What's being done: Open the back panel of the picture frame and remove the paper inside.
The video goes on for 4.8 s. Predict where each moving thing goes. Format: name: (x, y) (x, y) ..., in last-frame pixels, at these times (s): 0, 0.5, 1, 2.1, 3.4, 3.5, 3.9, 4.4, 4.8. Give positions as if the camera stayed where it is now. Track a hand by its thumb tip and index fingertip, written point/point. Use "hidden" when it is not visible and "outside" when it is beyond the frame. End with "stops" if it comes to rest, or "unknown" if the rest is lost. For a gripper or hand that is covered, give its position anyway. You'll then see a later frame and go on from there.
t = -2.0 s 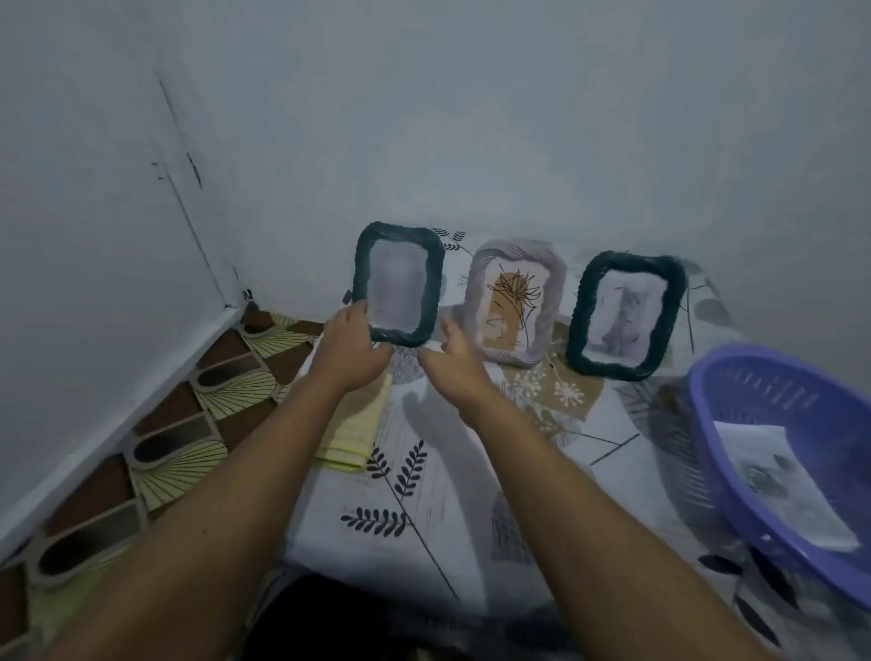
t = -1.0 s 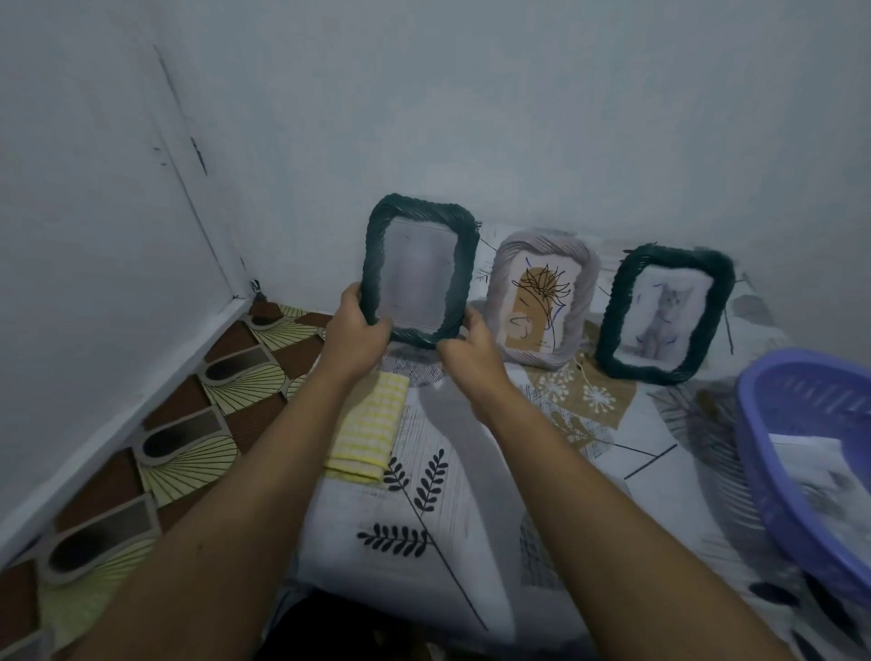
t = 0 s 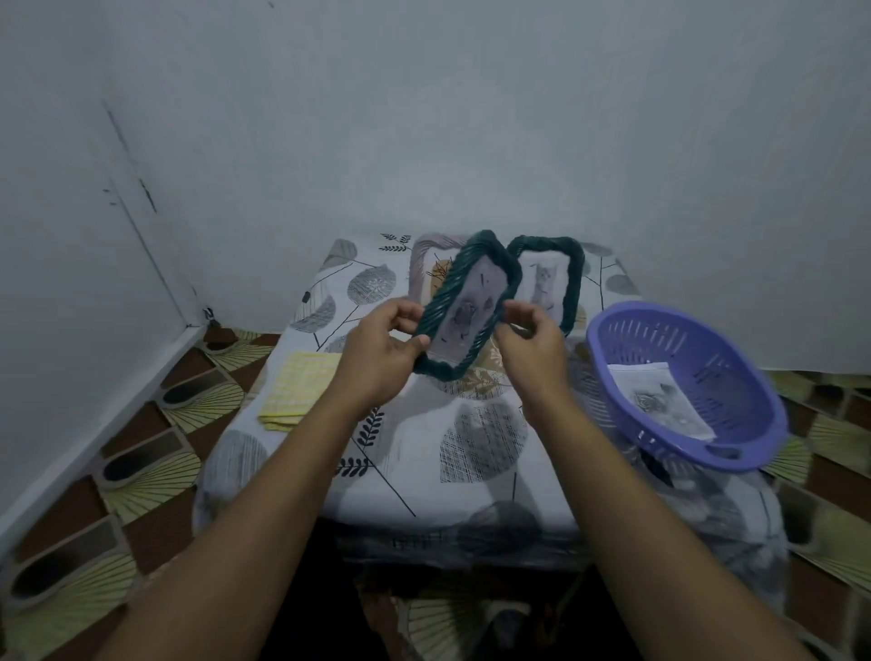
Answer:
dark green picture frame: (467, 305) (502, 307) (495, 359) (482, 361) (473, 418) stops
brown cardboard back panel: hidden (496, 304) (492, 356) (480, 358) (473, 417) stops
left hand: (423, 336)/(424, 318) (469, 353)/(472, 326) (421, 322)/(428, 311) (437, 345)/(442, 352) (462, 424)/(436, 407) (461, 424)/(436, 408) (461, 426)/(420, 384) (442, 368)/(436, 361) (449, 364)/(438, 371)
right hand: (496, 320)/(502, 303) (500, 298)/(509, 306) (533, 341)/(531, 337) (520, 330)/(521, 321) (481, 423)/(517, 390) (480, 422)/(518, 389) (479, 418)/(485, 378) stops

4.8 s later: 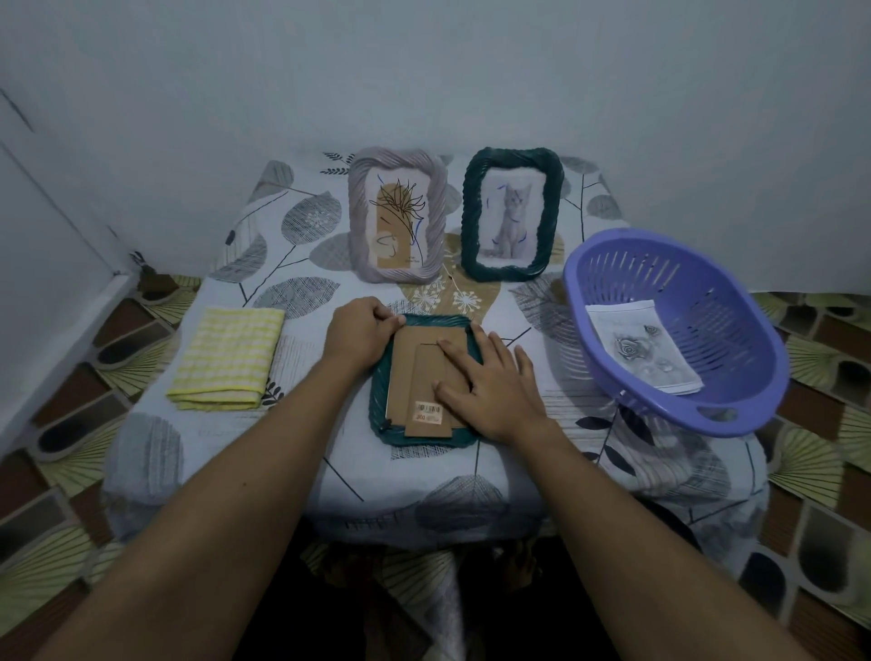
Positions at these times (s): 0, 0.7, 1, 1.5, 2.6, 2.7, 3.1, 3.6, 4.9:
left hand: (402, 315)/(391, 323) (394, 338)/(383, 321) (405, 367)/(388, 345) (414, 383)/(381, 338) (414, 383)/(379, 336) (414, 383)/(379, 337) (415, 383)/(386, 341) (383, 400)/(393, 395) (400, 380)/(373, 341)
right hand: (437, 381)/(442, 335) (436, 381)/(443, 336) (436, 381)/(443, 336) (457, 337)/(455, 314) (472, 318)/(470, 317) (458, 329)/(466, 310) (438, 375)/(434, 345) stops

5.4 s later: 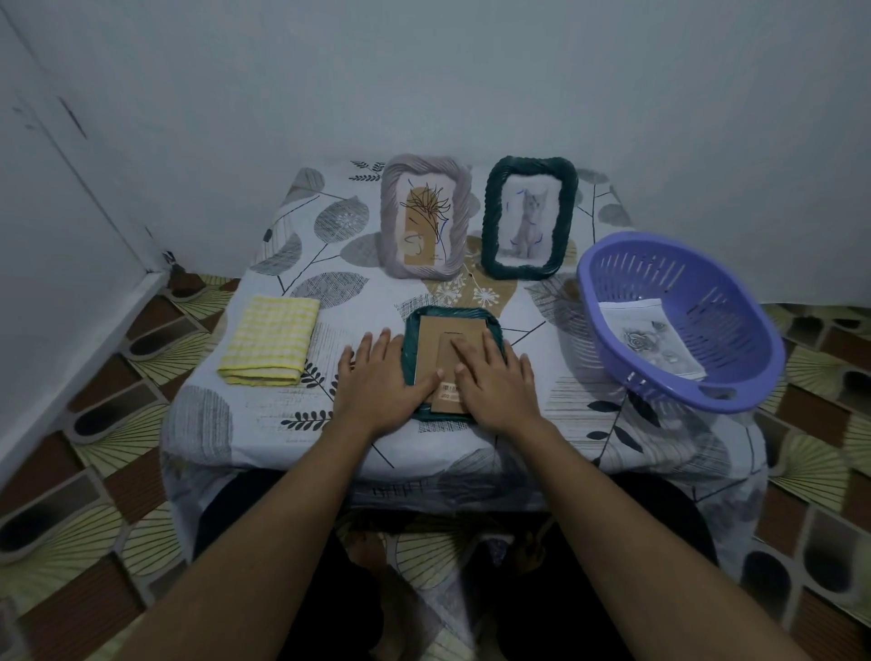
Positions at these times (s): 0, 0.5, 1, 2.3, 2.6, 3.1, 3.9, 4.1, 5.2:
brown cardboard back panel: (450, 361) (450, 361) (450, 361) (450, 361) (450, 361) (477, 360) (474, 349) (474, 349) (466, 334)
left hand: (439, 368)/(398, 329) (438, 367)/(397, 330) (437, 367)/(397, 330) (437, 366)/(392, 328) (439, 368)/(411, 343) (464, 358)/(443, 343) (441, 347)/(442, 346) (442, 348)/(444, 346) (438, 322)/(439, 339)
right hand: (459, 363)/(456, 335) (488, 388)/(508, 356) (486, 396)/(506, 364) (497, 384)/(508, 354) (485, 385)/(487, 354) (514, 368)/(513, 355) (500, 348)/(502, 338) (503, 351)/(506, 341) (503, 342)/(506, 343)

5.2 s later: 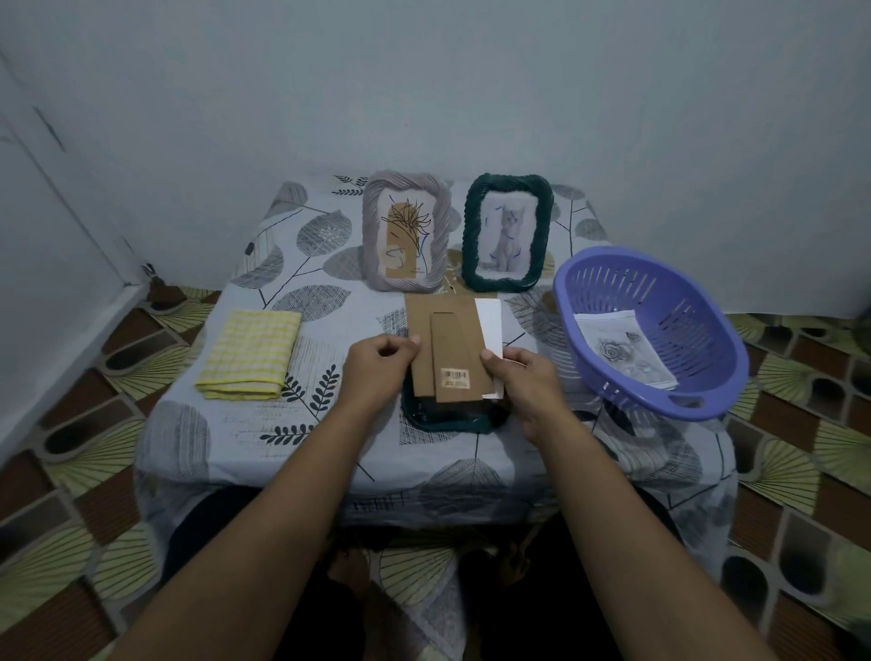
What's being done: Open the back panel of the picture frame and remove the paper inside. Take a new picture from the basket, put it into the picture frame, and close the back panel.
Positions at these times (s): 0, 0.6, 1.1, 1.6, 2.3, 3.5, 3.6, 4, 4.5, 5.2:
brown cardboard back panel: (446, 346) (356, 366) stops
white paper with faint print: (489, 341) (477, 359) (469, 354) (467, 349) (513, 341) (570, 367) stops
paper with gray sketch: (623, 349) (623, 349) (623, 349) (623, 349) (623, 349) (625, 340) (625, 340) (624, 335) (603, 315) (448, 331)
left hand: (418, 335)/(419, 352) (331, 349)/(321, 359) (365, 380)/(320, 356) (431, 344)/(437, 364) (488, 339)/(488, 344) (560, 318)/(561, 328) (565, 321)/(561, 329) (564, 322)/(560, 329) (553, 312)/(554, 318) (434, 353)/(432, 343)
right hand: (483, 354)/(485, 355) (501, 365)/(505, 365) (494, 359)/(496, 358) (493, 353)/(497, 354) (580, 354)/(584, 355) (605, 364)/(614, 366) (608, 363)/(615, 363) (608, 357)/(620, 353) (616, 315)/(622, 324) (472, 336)/(470, 325)

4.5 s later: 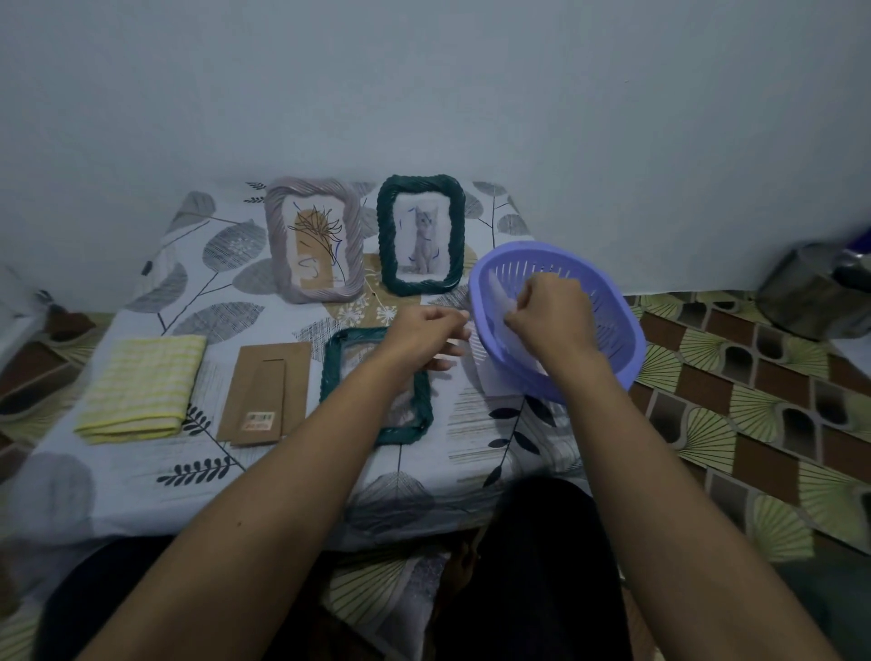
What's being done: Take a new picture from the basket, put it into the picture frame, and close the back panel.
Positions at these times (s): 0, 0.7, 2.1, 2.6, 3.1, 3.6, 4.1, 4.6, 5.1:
brown cardboard back panel: (265, 393) (265, 393) (265, 393) (265, 393) (267, 392) (269, 391) (264, 378) (321, 348) (372, 370)
paper with gray sketch: (509, 313) (343, 346) (369, 383) (367, 382) (353, 384) (344, 395) (344, 395) (344, 395) hidden
left hand: (465, 313)/(467, 319) (348, 366)/(348, 355) (348, 368)/(343, 345) (348, 367)/(343, 345) (291, 357)/(289, 336) (257, 390)/(223, 391) (224, 376)/(225, 364) (280, 365)/(280, 351) (341, 370)/(335, 363)
right hand: (526, 311)/(531, 319) (381, 346)/(378, 335) (398, 396)/(400, 361) (398, 395)/(398, 359) (363, 372)/(359, 346) (262, 364)/(257, 389) (275, 363)/(258, 374) (358, 358)/(356, 334) (411, 377)/(408, 355)

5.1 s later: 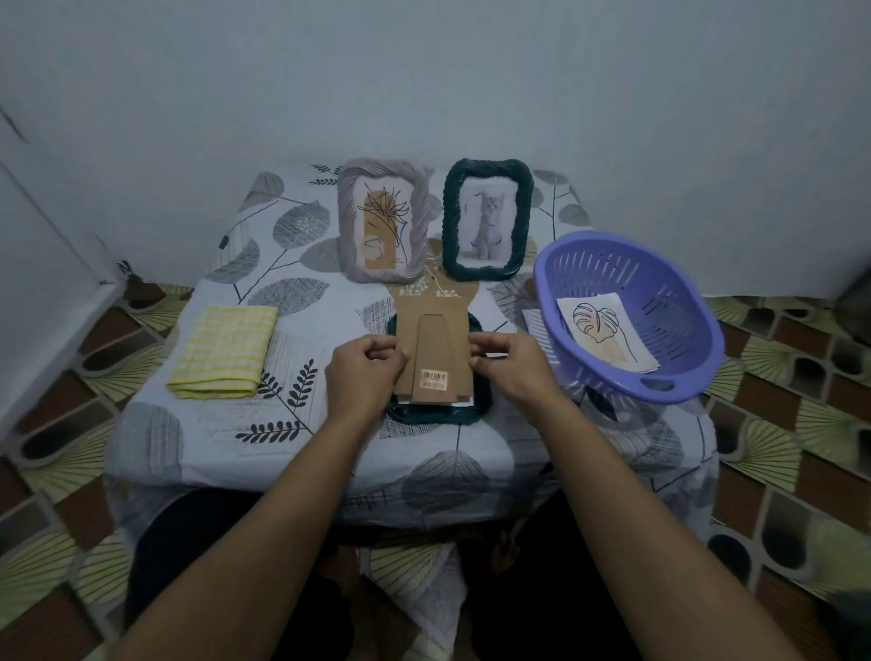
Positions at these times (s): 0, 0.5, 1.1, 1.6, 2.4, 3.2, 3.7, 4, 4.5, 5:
left hand: (405, 347)/(399, 340) (410, 357)/(399, 350) (411, 361)/(401, 354) (410, 361)/(402, 354) (394, 331)/(396, 326) (400, 350)/(395, 360) (406, 371)/(401, 384) (404, 382)/(399, 379) (408, 384)/(392, 387) (396, 314)/(402, 308)
right hand: (472, 359)/(469, 338) (477, 367)/(471, 345) (468, 372)/(473, 348) (473, 375)/(474, 344) (474, 352)/(475, 323) (473, 363)/(473, 352) (468, 376)/(468, 380) (472, 370)/(469, 367) (434, 357)/(441, 326) (433, 360)/(440, 329)

